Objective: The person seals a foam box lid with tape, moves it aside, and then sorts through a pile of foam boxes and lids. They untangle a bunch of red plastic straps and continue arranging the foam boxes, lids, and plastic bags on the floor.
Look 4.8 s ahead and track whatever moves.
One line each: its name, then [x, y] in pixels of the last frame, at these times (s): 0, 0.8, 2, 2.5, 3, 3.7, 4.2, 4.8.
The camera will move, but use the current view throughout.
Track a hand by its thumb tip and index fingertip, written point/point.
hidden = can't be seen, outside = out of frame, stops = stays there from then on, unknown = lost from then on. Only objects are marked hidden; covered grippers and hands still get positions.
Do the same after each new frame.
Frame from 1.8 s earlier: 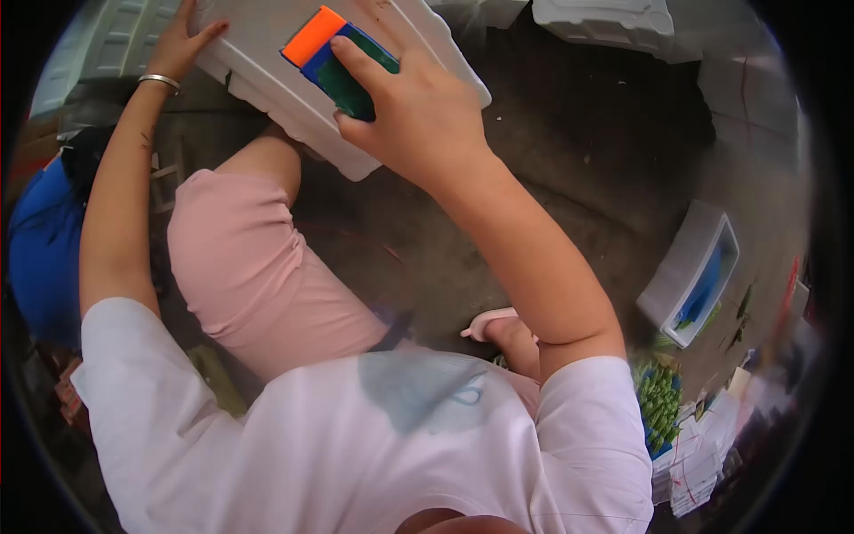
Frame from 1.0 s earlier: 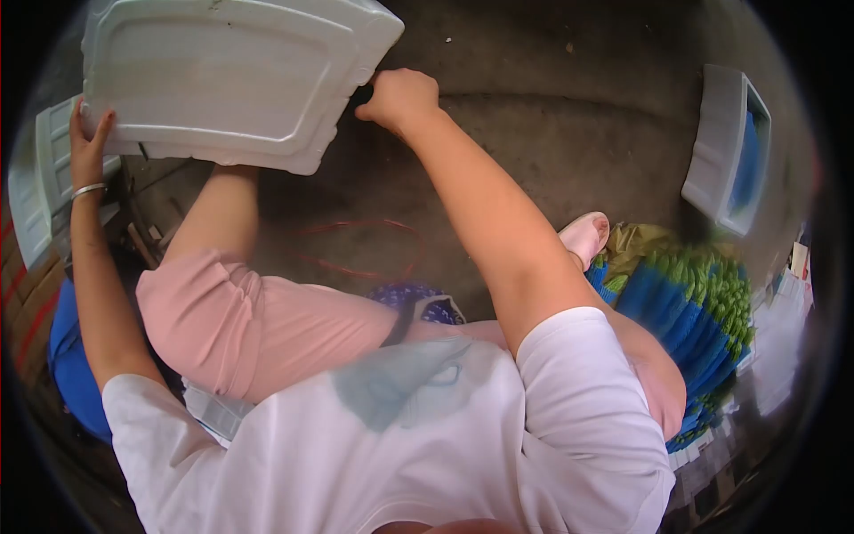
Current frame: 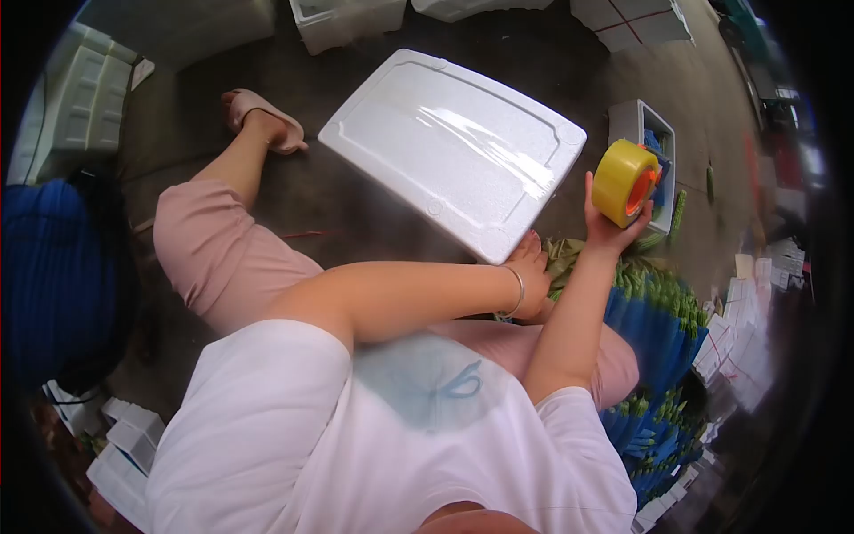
white foam box with lid: [451, 154] [470, 116] [483, 170] [466, 178] [456, 121] [441, 105] [431, 122] [438, 101]
orange and blue tape dispenser: [627, 182] [498, 62] [587, 182] [560, 234] [561, 154] [536, 113] [479, 236] [542, 163]
left hand: [536, 302]/[541, 273] [469, 40]/[469, 54] [443, 78]/[436, 70] [417, 74]/[411, 67] [406, 74]/[402, 50] [382, 95]/[374, 61] [385, 88]/[370, 96] [418, 142]/[408, 154]
right hand: [651, 200]/[636, 168] [513, 95]/[506, 53] [602, 166]/[577, 166] [581, 220]/[562, 210] [579, 142]/[560, 142] [556, 101]/[545, 106] [503, 233]/[489, 222] [563, 151]/[554, 153]

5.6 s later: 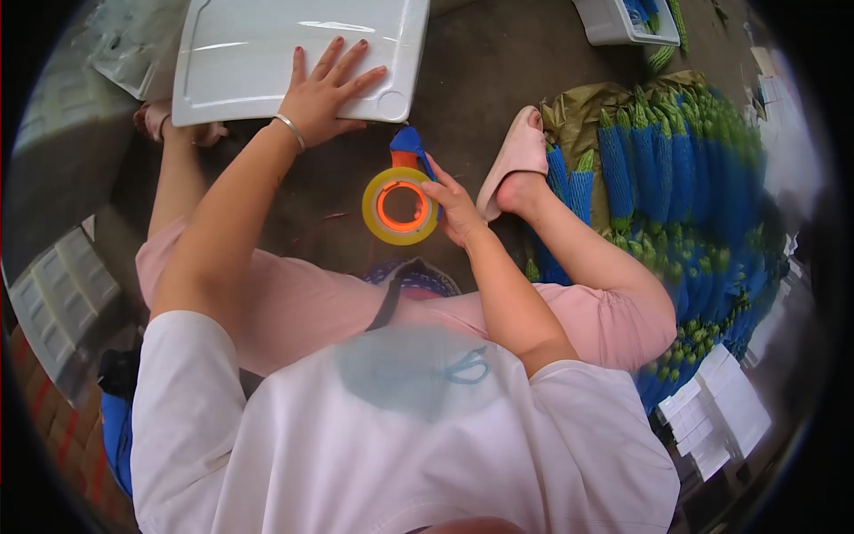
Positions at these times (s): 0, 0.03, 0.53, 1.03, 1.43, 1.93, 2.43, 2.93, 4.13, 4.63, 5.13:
white foam box with lid: [300, 47] [300, 45] [306, 49] [306, 59] [307, 68] [329, 54] [314, 38] [338, 63] [369, 142] stops
orange and blue tape dispenser: [402, 194] [398, 192] [393, 191] [374, 191] [326, 256] [505, 172] [497, 85] [443, 91] [335, 90] [346, 23] outside
left hand: [354, 125]/[384, 70] [353, 125]/[384, 69] [356, 121]/[383, 68] [358, 125]/[382, 73] [360, 121]/[384, 72] [234, 65]/[197, 55] [223, 70]/[179, 68] [242, 111]/[218, 116] [317, 32]/[326, 50] [239, 6]/[242, 18] [234, 117]/[233, 126]
right hand: [423, 182]/[422, 157] [416, 187]/[416, 161] [421, 169]/[392, 173] [391, 185]/[407, 163] [319, 219]/[320, 209] [531, 149]/[506, 114] [536, 62]/[501, 27] [472, 65]/[455, 64] [352, 151]/[336, 62] [370, 50]/outside outside

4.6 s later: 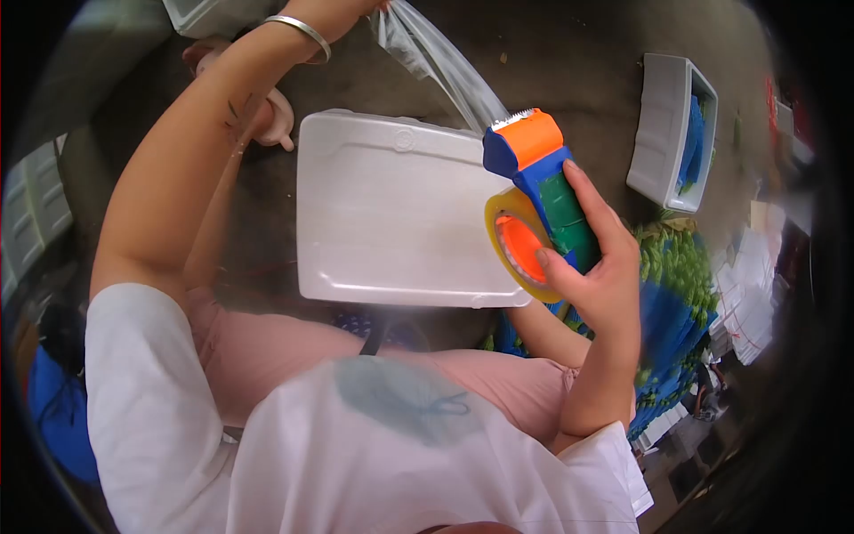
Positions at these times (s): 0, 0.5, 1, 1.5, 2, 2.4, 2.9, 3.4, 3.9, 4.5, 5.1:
white foam box with lid: [407, 214] [407, 214] [407, 214] [407, 214] [423, 216] [424, 213] [456, 169] [490, 193] [472, 207] [492, 215] [503, 141]
orange and blue tape dispenser: [538, 200] [479, 55] [490, 73] [499, 92] [576, 146] [576, 195] [527, 120] [543, 216] [534, 214] [495, 222] [549, 134]
left hand: outside/[369, 13] [278, 106]/[271, 113] [305, 112]/[292, 121] [328, 88]/[304, 105] [358, 102]/[322, 116] [357, 104]/[316, 115] [503, 202]/[514, 161] [504, 184]/[525, 142] [501, 174]/[536, 145] [500, 180]/[531, 143] [551, 32]/outside
right hand: [546, 258]/[568, 170] [476, 28]/[452, 30] [489, 49]/[462, 49] [504, 72]/[472, 66] [581, 131]/[555, 121] [585, 184]/[566, 167] [544, 99]/[519, 84] [564, 206]/[549, 189] [555, 203]/[545, 184] [515, 239]/[510, 217] [576, 124]/[555, 116]

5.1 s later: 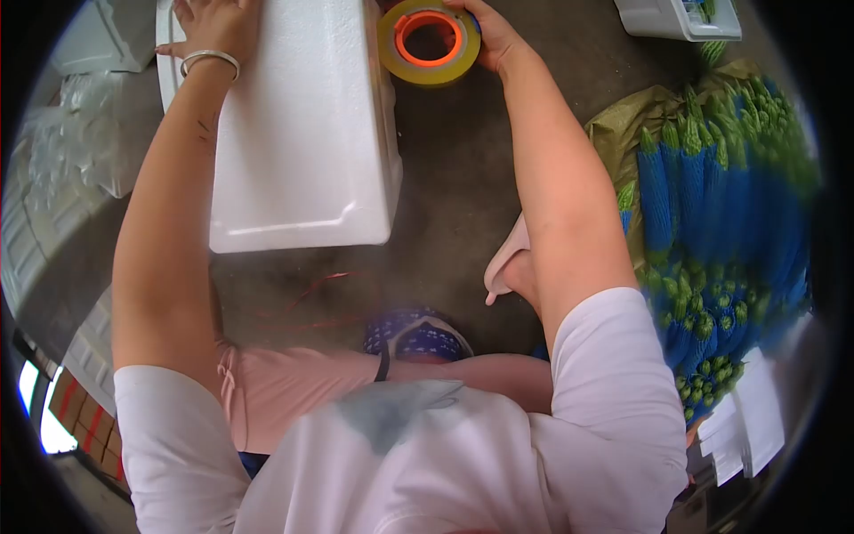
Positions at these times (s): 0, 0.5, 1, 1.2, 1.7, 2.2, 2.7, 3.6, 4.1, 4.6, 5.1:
white foam box with lid: [294, 120] [298, 89] [270, 77] [262, 78] [256, 84] [266, 52] [282, 29] [266, 119] [266, 119] [292, 184] [445, 225]
orange and blue tape dispenser: [430, 37] [410, 214] [474, 71] [454, 138] [395, 217] [418, 294] [485, 35] [248, 305] [205, 137] [385, 303] [512, 424]
left hand: outside outside [358, 123]/[354, 60] [371, 111]/[368, 53] [364, 109]/[363, 54] [370, 122]/[360, 59] [157, 73]/[132, 81] [155, 219]/[196, 235] [171, 11]/[193, 25] [238, 115]/[254, 137] [255, 14]/[276, 21]
right hand: [447, 1]/[423, 12] [440, 201]/[431, 172] [508, 61]/[482, 59] [487, 133]/[469, 120] [416, 187]/[396, 196] [429, 253]/[385, 236] [567, 36]/[518, 2] [311, 332]/[223, 336] [254, 222]/[196, 106] [418, 367]/[399, 304] [508, 445]/[539, 439]

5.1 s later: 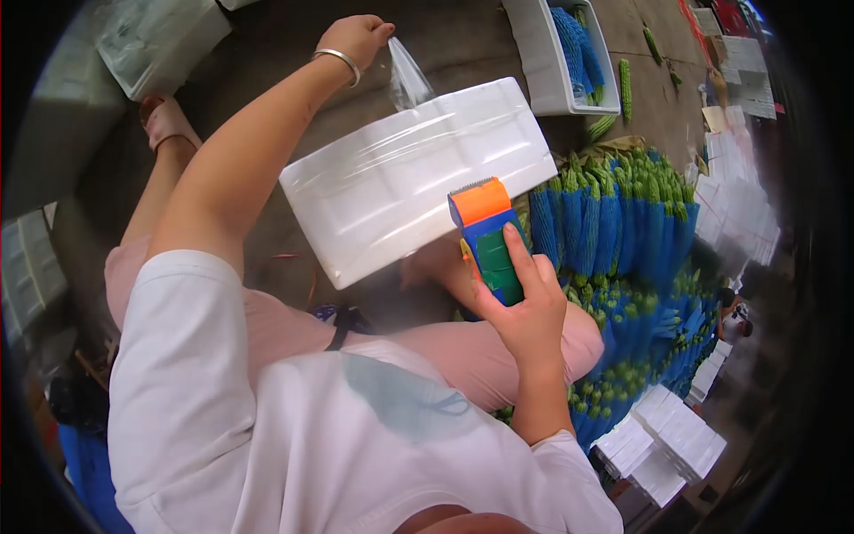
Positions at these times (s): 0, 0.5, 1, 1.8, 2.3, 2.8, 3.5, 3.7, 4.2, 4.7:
white foam box with lid: [416, 180] [405, 150] [365, 92] [359, 64] [348, 38] [339, 16] [363, 80] [363, 83] [218, 89] hidden
orange and blue tape dispenser: [487, 240] [464, 207] [395, 87] [398, 67] [377, 71] [363, 74] [527, 79] [497, 72] [494, 91] hidden
left hand: [391, 27]/[384, 36] [349, 66]/[339, 58] [357, 165]/[364, 111] [330, 67]/[337, 14] unknown
right hand: [481, 291]/[510, 229] [452, 246]/[477, 197] [384, 88]/[405, 59] [387, 87]/[414, 47] unknown

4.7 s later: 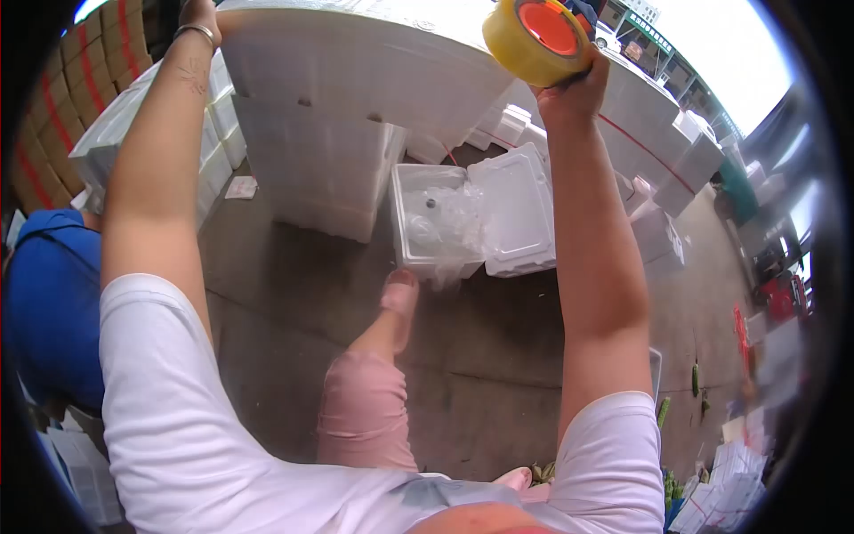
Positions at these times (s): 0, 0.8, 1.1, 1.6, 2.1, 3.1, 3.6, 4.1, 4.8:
white foam box with lid: [374, 67] [361, 105] [307, 92] stops
orange and blue tape dispenser: [540, 36] [605, 390] [617, 392] [609, 385] [542, 421] [570, 380] [575, 389] [639, 429] [605, 450]
foam box of blue-netted gourds: [654, 371] [654, 371] [643, 383] [633, 384] [580, 385] stops
white foam lid: hidden hidden hidden hidden hidden [557, 217] [569, 197] [585, 334] [556, 389]
empty white foam box: [516, 211] [516, 211] [516, 211] [516, 211] [519, 213] [495, 206] [491, 215] [500, 195] [500, 195]
left hand: outside [354, 86]/[332, 58] [516, 243]/[536, 232] [546, 303]/[558, 291] [550, 267]/[569, 261] [557, 253]/[557, 229] [557, 193]/[549, 180] [586, 255]/[585, 252] [561, 329]/[549, 318]
right hand: [597, 56]/[571, 40] [608, 388]/[621, 375] [617, 390]/[629, 387] [605, 389]/[620, 380] [543, 441]/[555, 413] [571, 400]/[577, 370] [576, 411]/[583, 380] [658, 442]/[647, 422] [620, 459]/[612, 450]

